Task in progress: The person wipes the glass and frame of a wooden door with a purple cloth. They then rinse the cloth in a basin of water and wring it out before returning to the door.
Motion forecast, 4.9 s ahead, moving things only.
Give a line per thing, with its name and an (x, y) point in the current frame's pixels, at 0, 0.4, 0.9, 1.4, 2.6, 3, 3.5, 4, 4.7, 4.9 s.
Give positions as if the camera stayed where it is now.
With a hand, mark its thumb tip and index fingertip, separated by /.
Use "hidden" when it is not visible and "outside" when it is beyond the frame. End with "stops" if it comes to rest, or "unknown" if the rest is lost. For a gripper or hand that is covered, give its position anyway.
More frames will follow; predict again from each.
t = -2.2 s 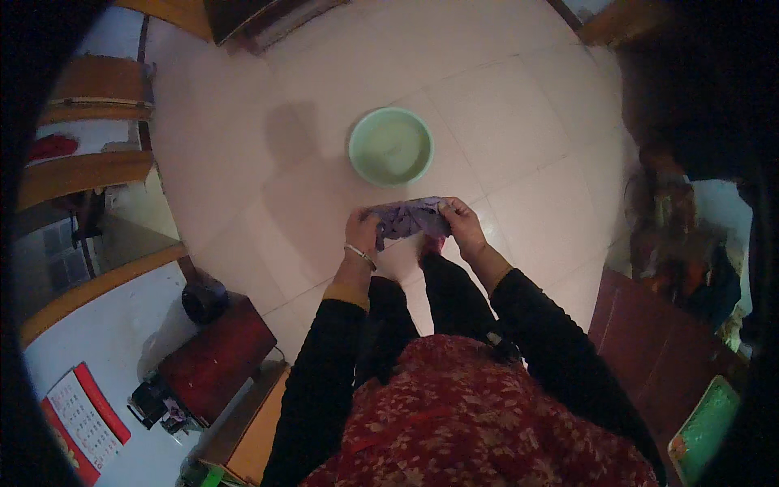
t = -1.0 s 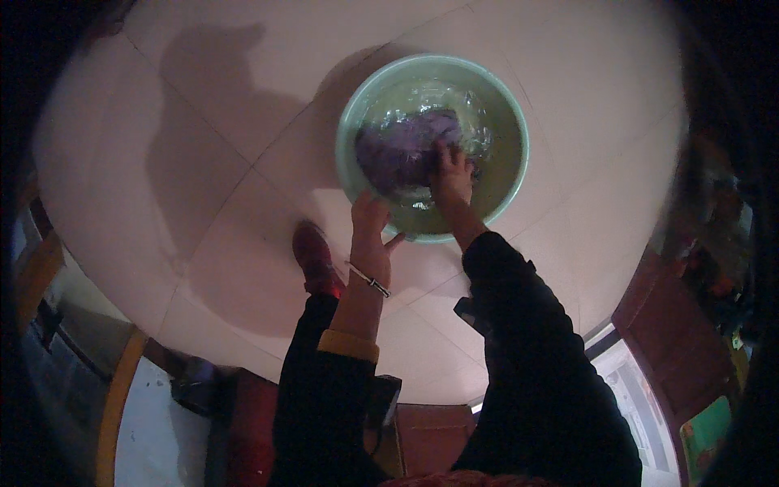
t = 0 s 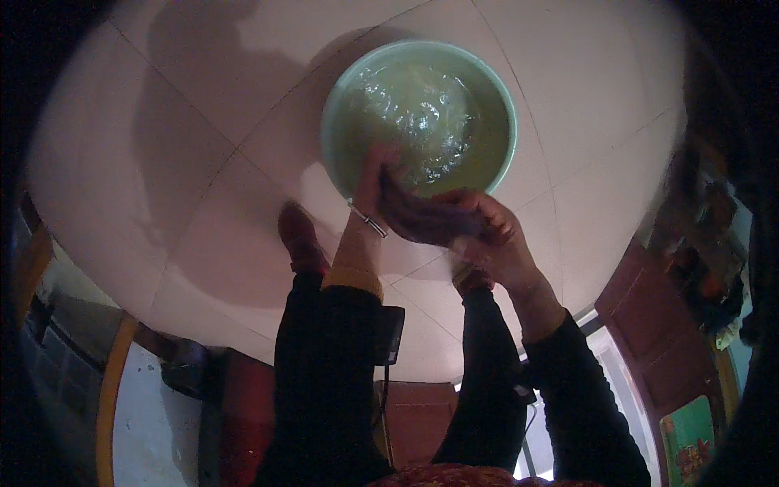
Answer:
purple cloth: (426, 219) (419, 160) (448, 157) (396, 131) (438, 157) (417, 134) (454, 211) (437, 144) (414, 132) (414, 138)
left hand: (374, 144)/(398, 144) (421, 155)/(429, 160) (434, 145)/(437, 142) (371, 138)/(359, 137) (411, 148)/(414, 147) (392, 141)/(377, 137) (392, 137)/(411, 137) (440, 154)/(442, 145) (381, 139)/(369, 138) (388, 142)/(377, 140)
right hand: (446, 239)/(444, 203) (416, 199)/(412, 177) (449, 126)/(441, 132) (425, 155)/(430, 143) (449, 132)/(451, 136) (445, 156)/(449, 148) (483, 230)/(485, 197) (440, 169)/(436, 156) (432, 155)/(436, 145) (444, 152)/(448, 140)

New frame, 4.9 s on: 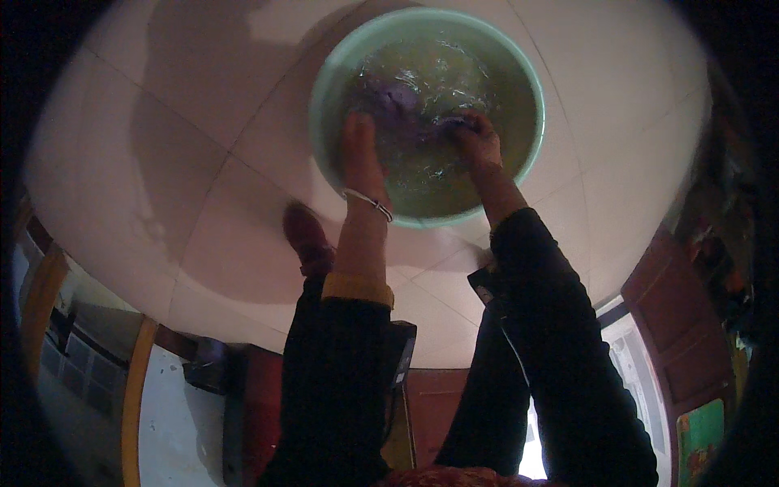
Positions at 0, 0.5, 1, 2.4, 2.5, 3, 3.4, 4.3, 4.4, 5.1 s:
purple cloth: (404, 112) (414, 170) (426, 123) (409, 135) (401, 129) (399, 115) (390, 130) (422, 231) (425, 224) (428, 234)
left hand: (365, 121)/(357, 119) (384, 121)/(412, 119) (426, 122)/(426, 125) (401, 138)/(405, 138) (415, 145)/(408, 136) (352, 126)/(332, 120) (372, 144)/(402, 151) (417, 216)/(439, 187) (443, 240)/(449, 199) (447, 219)/(453, 215)
right hand: (446, 127)/(450, 112) (432, 216)/(448, 200) (429, 123)/(437, 128) (391, 159)/(407, 166) (401, 133)/(413, 138) (433, 126)/(448, 90) (429, 168)/(428, 153) (432, 206)/(426, 162) (437, 206)/(419, 161) (406, 165)/(388, 160)

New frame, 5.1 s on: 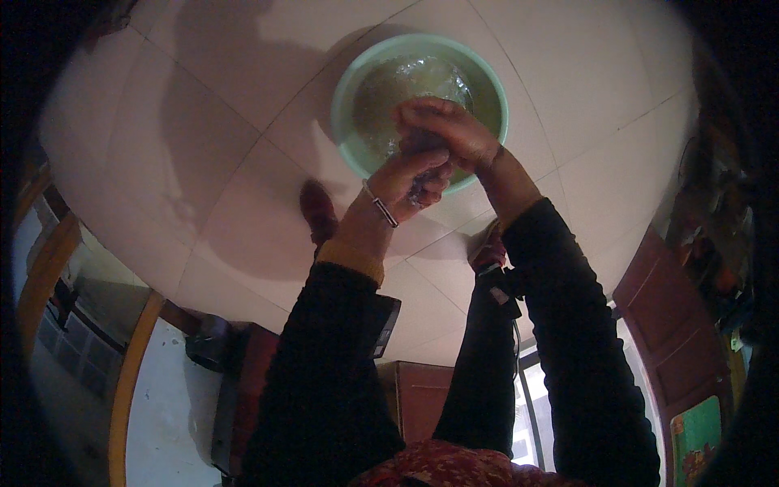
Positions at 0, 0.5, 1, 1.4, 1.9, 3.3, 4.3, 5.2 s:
purple cloth: (424, 170) (434, 161) (445, 150) (471, 235) (550, 173) (701, 168) (673, 329) (676, 356)
left hand: (438, 154)/(444, 156) (435, 161)/(432, 151) (451, 174)/(437, 158) (512, 248)/(505, 262) (561, 209)/(535, 170) (695, 199)/(677, 144) (674, 330)/(685, 306) (687, 350)/(685, 344)
right hand: (407, 116)/(394, 116) (415, 113)/(406, 108) (452, 131)/(441, 103) (491, 207)/(453, 191) (563, 183)/(561, 162) (722, 202)/(710, 167) (681, 341)/(681, 330) (671, 364)/(672, 361)

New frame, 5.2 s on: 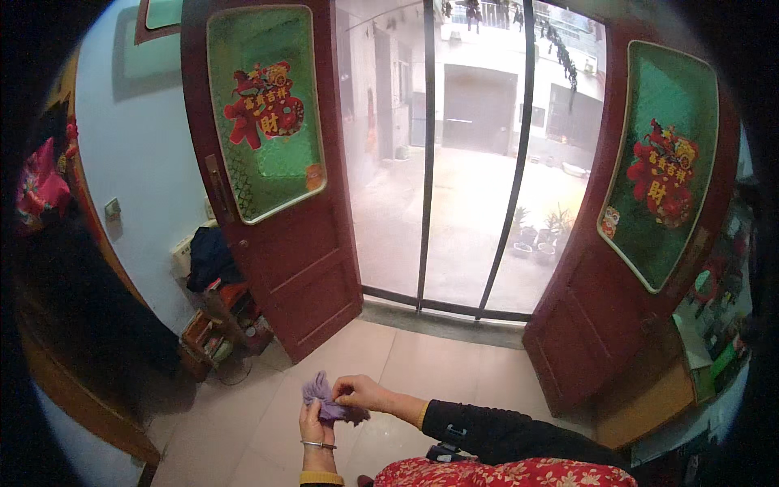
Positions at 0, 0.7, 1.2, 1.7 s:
purple cloth: (329, 399) (319, 376) (314, 328) (307, 294)
left hand: (315, 399)/(316, 388) (311, 370)/(314, 364) (289, 327)/(288, 322) (300, 289)/(316, 288)
right hand: (337, 405)/(335, 401) (328, 357)/(325, 359) (314, 311)/(314, 309) (316, 279)/(311, 292)

